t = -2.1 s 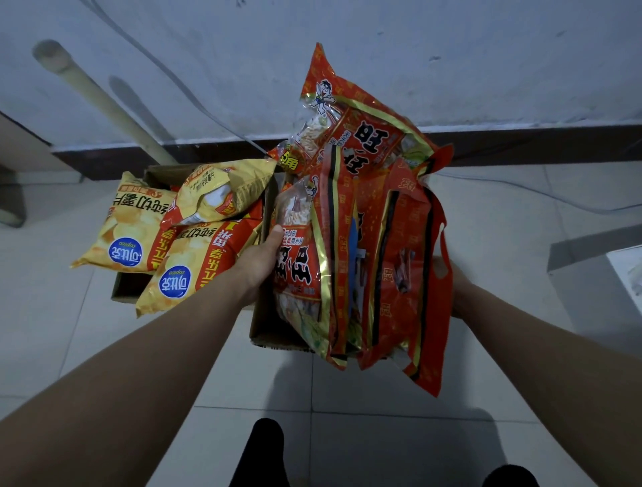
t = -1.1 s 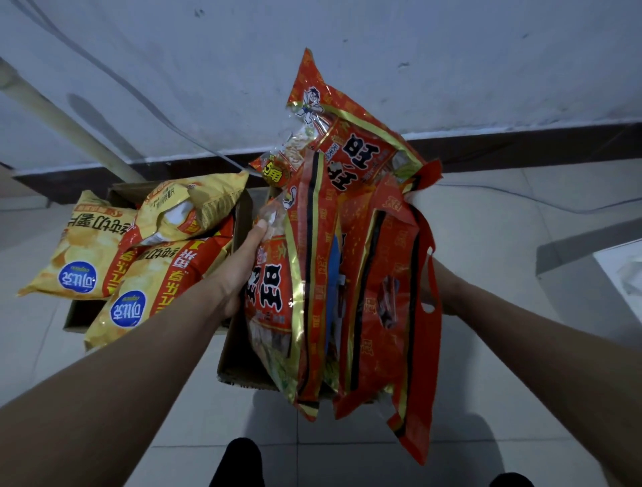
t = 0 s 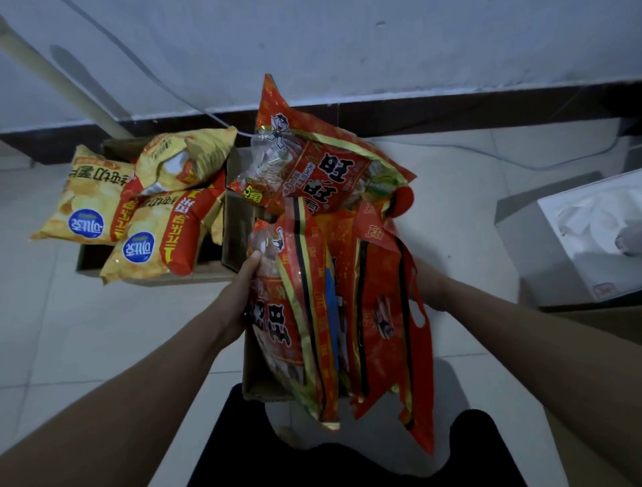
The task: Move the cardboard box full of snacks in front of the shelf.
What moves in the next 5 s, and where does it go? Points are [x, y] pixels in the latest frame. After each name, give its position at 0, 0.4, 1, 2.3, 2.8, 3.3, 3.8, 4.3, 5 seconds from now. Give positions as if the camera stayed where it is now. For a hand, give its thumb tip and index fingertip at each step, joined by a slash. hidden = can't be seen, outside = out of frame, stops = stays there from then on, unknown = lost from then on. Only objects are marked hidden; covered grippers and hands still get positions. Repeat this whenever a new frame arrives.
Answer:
left hand: [266, 254]/[290, 267] [263, 244]/[272, 264] [285, 258]/[281, 280] unknown
right hand: [382, 288]/[383, 290] [382, 290]/[380, 241] [361, 301]/[352, 285] unknown

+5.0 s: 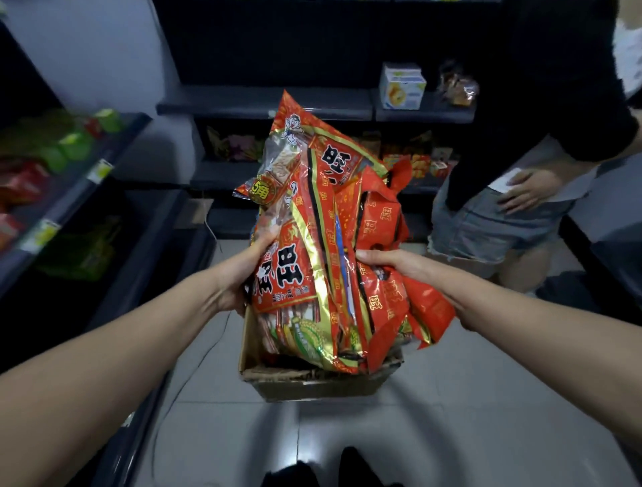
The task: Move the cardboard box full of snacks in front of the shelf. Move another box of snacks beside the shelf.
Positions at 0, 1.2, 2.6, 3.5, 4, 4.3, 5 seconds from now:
cardboard box of red snack packs: [323, 293] [282, 192] [278, 211] [278, 211] hidden hidden hidden
red rice cracker bag: [294, 269] [266, 169] [267, 171] hidden hidden hidden hidden
red rice cracker bag: [319, 161] [280, 120] [283, 132] [283, 132] hidden hidden hidden
left hand: [279, 224]/[291, 271] [261, 145]/[268, 172] [266, 143]/[251, 150] [382, 163]/[398, 153] outside unknown
right hand: [354, 261]/[341, 262] [292, 161]/[292, 166] [302, 144]/[321, 146] [382, 182]/[405, 177] outside unknown

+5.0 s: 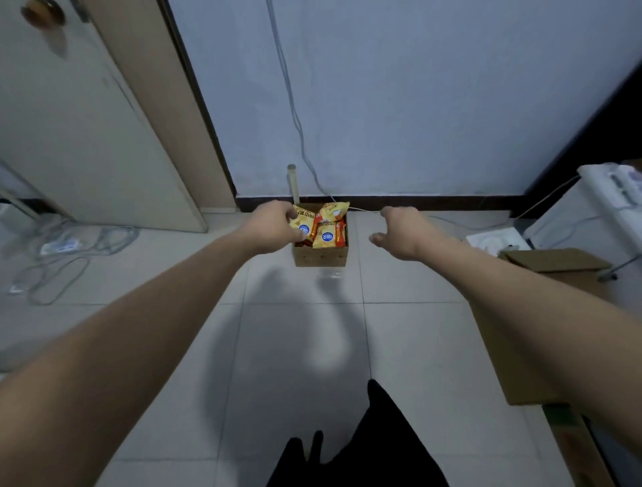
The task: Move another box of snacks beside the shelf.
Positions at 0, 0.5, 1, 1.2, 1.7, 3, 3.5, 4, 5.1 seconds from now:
cardboard box of yellow chip bags: [321, 234] [321, 234] [321, 234] [321, 234] [321, 231] [323, 239] [326, 234] [350, 179] [241, 142]
left hand: [307, 233]/[297, 214] [316, 176]/[307, 169] [305, 199]/[297, 199] [303, 211]/[291, 210] [310, 223]/[299, 226] [316, 223]/[313, 229] [321, 218]/[317, 224] [348, 155]/[343, 162] [229, 108]/[227, 120]
right hand: [369, 233]/[385, 215] [347, 173]/[354, 170] [335, 198]/[341, 199] [335, 209]/[340, 210] [336, 221]/[339, 226] [337, 225]/[343, 236] [335, 215]/[340, 230] [367, 154]/[369, 177] [260, 93]/[271, 124]

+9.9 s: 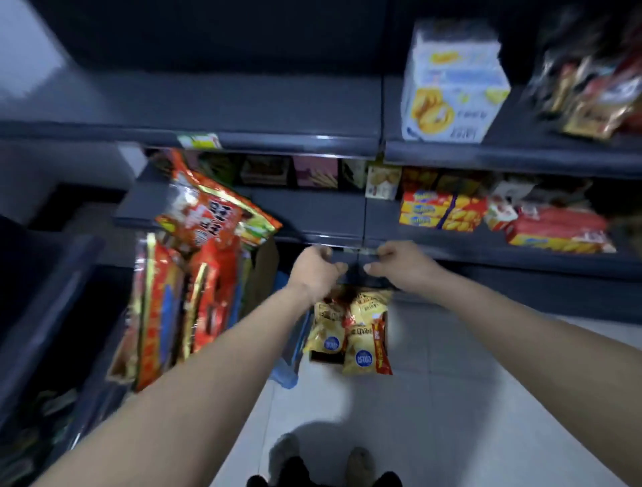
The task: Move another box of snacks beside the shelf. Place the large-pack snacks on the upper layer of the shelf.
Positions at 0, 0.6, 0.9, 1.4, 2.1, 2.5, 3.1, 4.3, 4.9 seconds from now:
red rice cracker bag: [142, 306] [142, 306] [142, 306] [135, 318] [65, 230] outside outside outside outside
left hand: [345, 264]/[331, 256] [76, 281]/[70, 272] [71, 296]/[88, 261] [126, 292]/[167, 246] [32, 169]/[16, 166] outside outside outside outside
right hand: [361, 265]/[376, 260] [159, 272]/[192, 257] [109, 305]/[135, 300] [143, 304]/[179, 274] [21, 285]/[128, 239] outside unknown

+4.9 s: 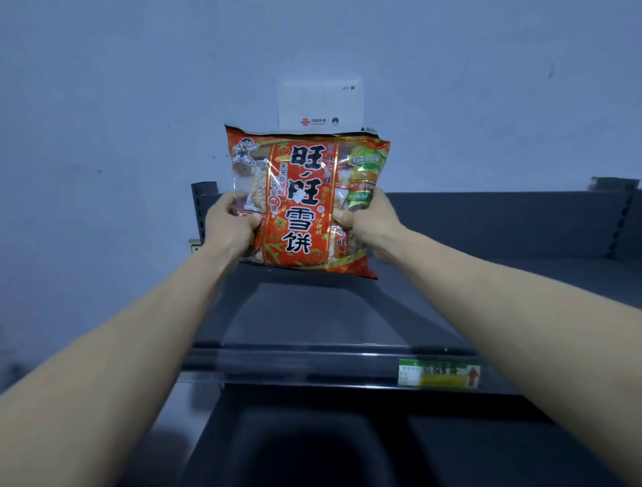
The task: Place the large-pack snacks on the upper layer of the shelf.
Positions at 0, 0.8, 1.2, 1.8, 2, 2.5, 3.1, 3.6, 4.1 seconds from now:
red rice cracker bag: [304, 201] [262, 220] [262, 221] hidden hidden hidden hidden hidden [322, 291]
left hand: [258, 214]/[254, 195] [230, 231]/[222, 212] [227, 231]/[211, 216] outside outside outside outside outside outside/[277, 482]
right hand: [332, 213]/[349, 197] [290, 231]/[309, 207] [305, 242]/[313, 221] outside outside outside outside outside outside/[615, 427]

